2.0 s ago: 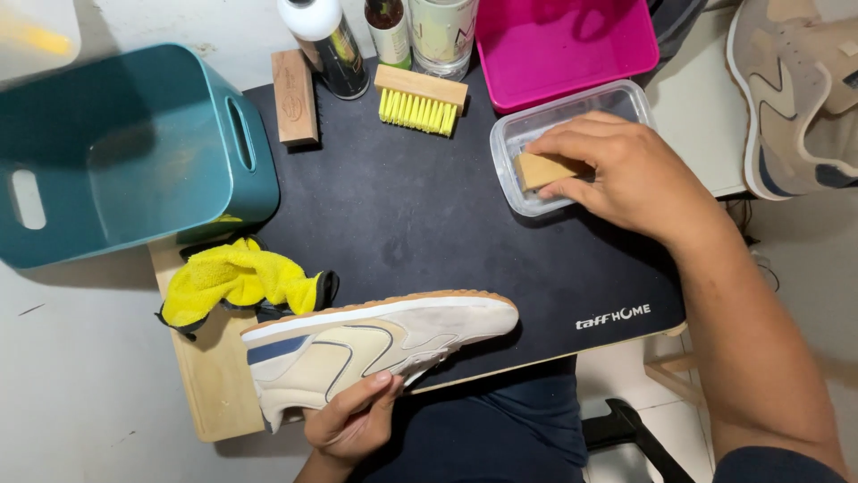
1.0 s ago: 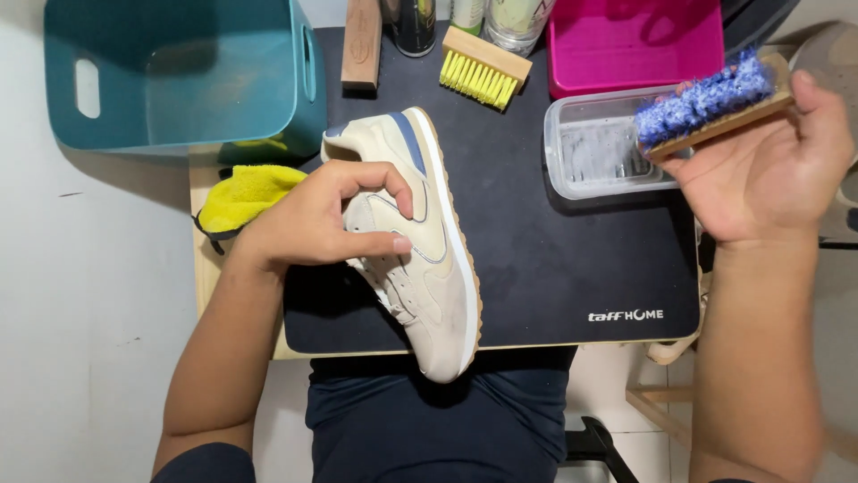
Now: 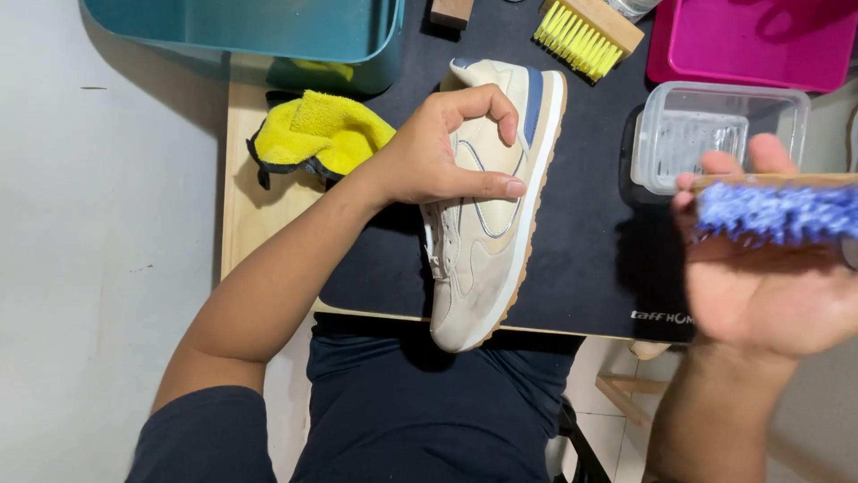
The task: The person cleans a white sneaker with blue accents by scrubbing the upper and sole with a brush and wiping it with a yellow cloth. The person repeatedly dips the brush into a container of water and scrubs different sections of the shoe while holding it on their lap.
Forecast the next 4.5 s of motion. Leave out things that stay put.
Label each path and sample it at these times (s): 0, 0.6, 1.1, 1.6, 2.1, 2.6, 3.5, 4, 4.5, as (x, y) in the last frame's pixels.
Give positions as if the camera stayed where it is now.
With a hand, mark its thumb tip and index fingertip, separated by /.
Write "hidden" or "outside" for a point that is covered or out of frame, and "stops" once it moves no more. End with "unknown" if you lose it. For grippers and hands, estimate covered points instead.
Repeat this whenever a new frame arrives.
wooden brush with blue bristles: (784, 208) (500, 360) (510, 337) (485, 363) (519, 335) (563, 217) (570, 199) (582, 177) (583, 179)
right hand: outside/(758, 148) (473, 418)/(484, 331) (485, 413)/(483, 322) (443, 401)/(446, 391) (496, 394)/(482, 335) (535, 281)/(531, 211) (538, 261)/(531, 196) (537, 223)/(542, 168) (540, 230)/(544, 174)

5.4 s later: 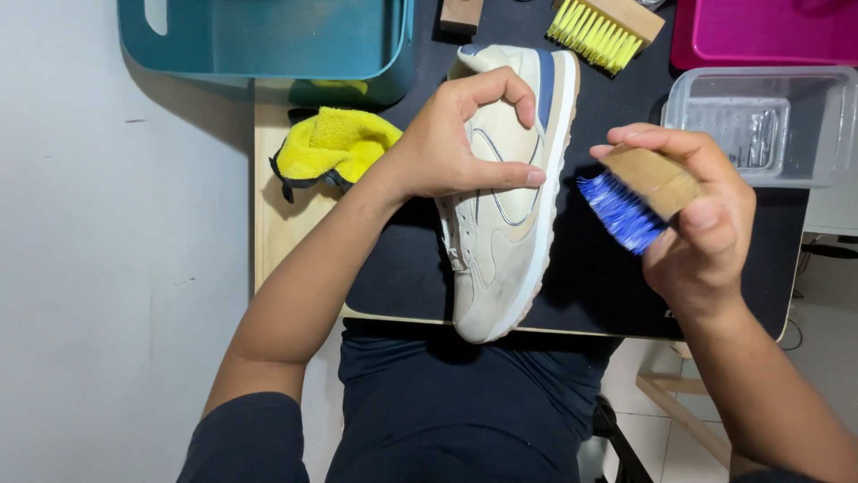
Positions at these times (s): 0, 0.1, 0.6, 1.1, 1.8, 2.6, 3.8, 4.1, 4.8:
wooden brush with blue bristles: (638, 196) (604, 225) (555, 296) (505, 363) (556, 308) (566, 280) (514, 363) (577, 166) (507, 370)
right hand: (695, 202)/(633, 145) (603, 279)/(600, 168) (520, 365)/(537, 267) (467, 398)/(473, 357) (496, 358)/(526, 296) (511, 337)/(530, 263) (504, 428)/(479, 365) (538, 212)/(549, 137) (485, 418)/(474, 370)

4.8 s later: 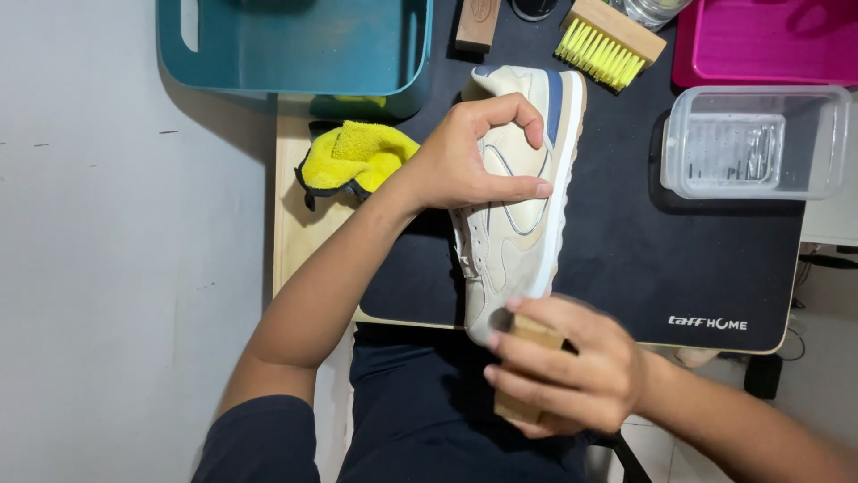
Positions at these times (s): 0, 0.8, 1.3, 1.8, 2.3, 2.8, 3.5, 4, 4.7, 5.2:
wooden brush with blue bristles: (528, 366) (568, 322) (570, 309) (548, 338) (512, 376) (600, 152) (582, 260) (588, 240) (610, 118) (598, 141)
left hand: (548, 187)/(530, 149) (549, 185)/(530, 146) (548, 186)/(529, 148) (551, 185)/(532, 146) (549, 188)/(530, 149) (548, 186)/(536, 148) (555, 165)/(540, 142) (553, 166)/(539, 143) (548, 138)/(539, 141) (541, 137)/(537, 140)
right hand: (507, 411)/(496, 367) (526, 388)/(533, 321) (524, 383)/(531, 307) (518, 402)/(511, 338) (478, 390)/(478, 372) (562, 187)/(571, 134) (566, 325)/(542, 271) (577, 305)/(551, 256) (564, 166)/(575, 113) (562, 190)/(569, 133)

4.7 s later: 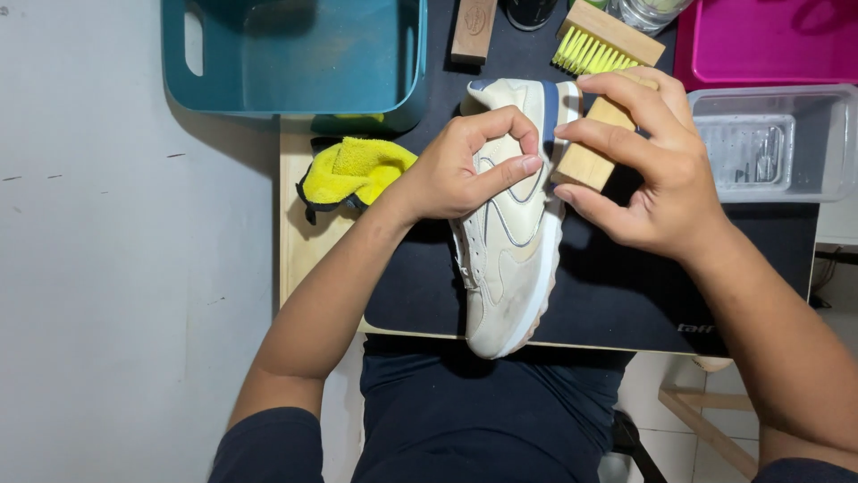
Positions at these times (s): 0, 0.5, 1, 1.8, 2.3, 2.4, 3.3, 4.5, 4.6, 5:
wooden brush with blue bristles: (598, 137) (587, 161) (589, 141) (565, 266) (523, 354) (522, 357) (556, 324) (526, 362) (548, 301) (551, 309)
right hand: (555, 185)/(563, 132) (553, 209)/(558, 153) (550, 209)/(552, 155) (564, 333)/(524, 287) (497, 423)/(482, 385) (496, 410)/(487, 378) (508, 379)/(507, 343) (520, 434)/(489, 372) (537, 371)/(508, 308) (551, 374)/(513, 327)

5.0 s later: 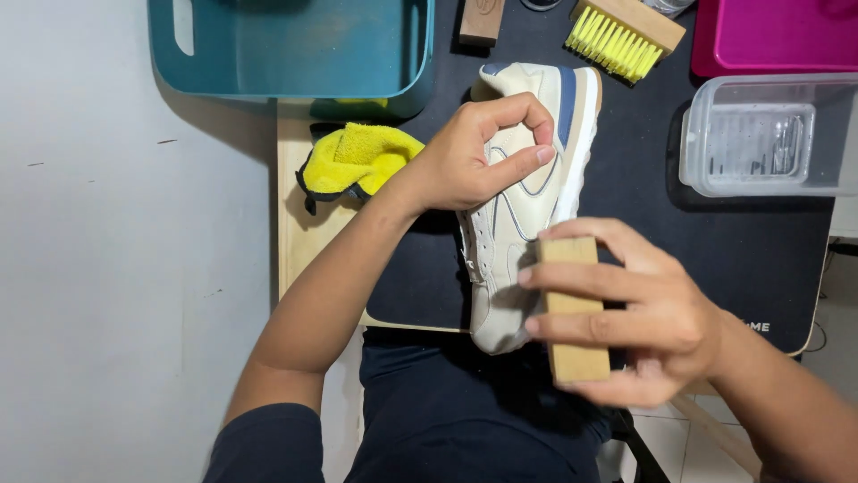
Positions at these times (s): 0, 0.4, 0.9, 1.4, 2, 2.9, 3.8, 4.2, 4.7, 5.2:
white sneaker with blue accents: (523, 208) (520, 207) (522, 209) (527, 211) (531, 212) (531, 209) (531, 213) (527, 209) (527, 218) (535, 230)
wooden brush with blue bristles: (572, 311) (594, 240) (583, 288) (558, 328) (532, 358) (552, 329) (620, 117) (531, 353) (515, 371) (663, 339)
left hand: (550, 146)/(542, 152) (548, 146)/(540, 152) (548, 148)/(540, 154) (551, 151)/(544, 153) (556, 153)/(549, 155) (557, 149)/(550, 151) (556, 150)/(549, 152) (554, 152)/(547, 153) (553, 157)/(546, 159) (551, 148)/(540, 102)
right hand: (572, 380)/(531, 329) (554, 301)/(554, 251) (549, 356)/(539, 293) (530, 396)/(523, 329) (505, 419)/(499, 394) (554, 412)/(522, 341) (566, 180)/(584, 117) (509, 410)/(490, 382) (478, 393)/(475, 397) (724, 429)/(692, 358)

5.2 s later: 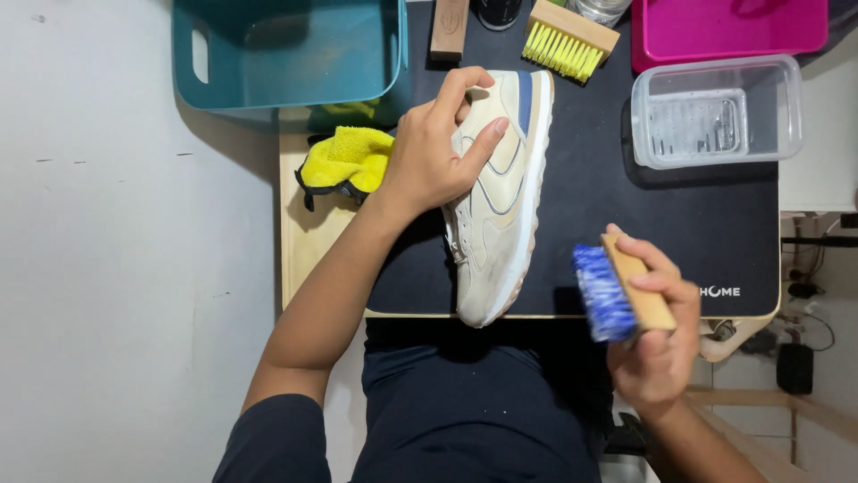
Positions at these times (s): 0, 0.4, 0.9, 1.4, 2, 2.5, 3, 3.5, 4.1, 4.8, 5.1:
wooden brush with blue bristles: (622, 288) (669, 247) (677, 252) stops
yellow and grey cloth: (346, 161) (371, 166) (330, 207) (523, 448) (557, 120) (554, 190) (519, 273) (520, 300) (567, 246) (523, 283) (531, 293)
left hand: (500, 123)/(487, 87) (399, 199)/(389, 165) (268, 230)/(267, 216) outside (497, 145)/(462, 117) (496, 138)/(472, 124) (495, 144)/(469, 126) (490, 143)/(470, 130) (493, 141)/(469, 124) (495, 141)/(469, 123) (500, 144)/(478, 128)
right hand: (661, 335)/(637, 288) (744, 232)/(736, 222) (707, 257)/(726, 236) outside/(524, 482) (531, 168)/(535, 176) (539, 248)/(531, 265) (471, 366)/(481, 345) (449, 390)/(477, 378) (614, 253)/(575, 227) (512, 300)/(510, 292) (521, 310)/(525, 293)

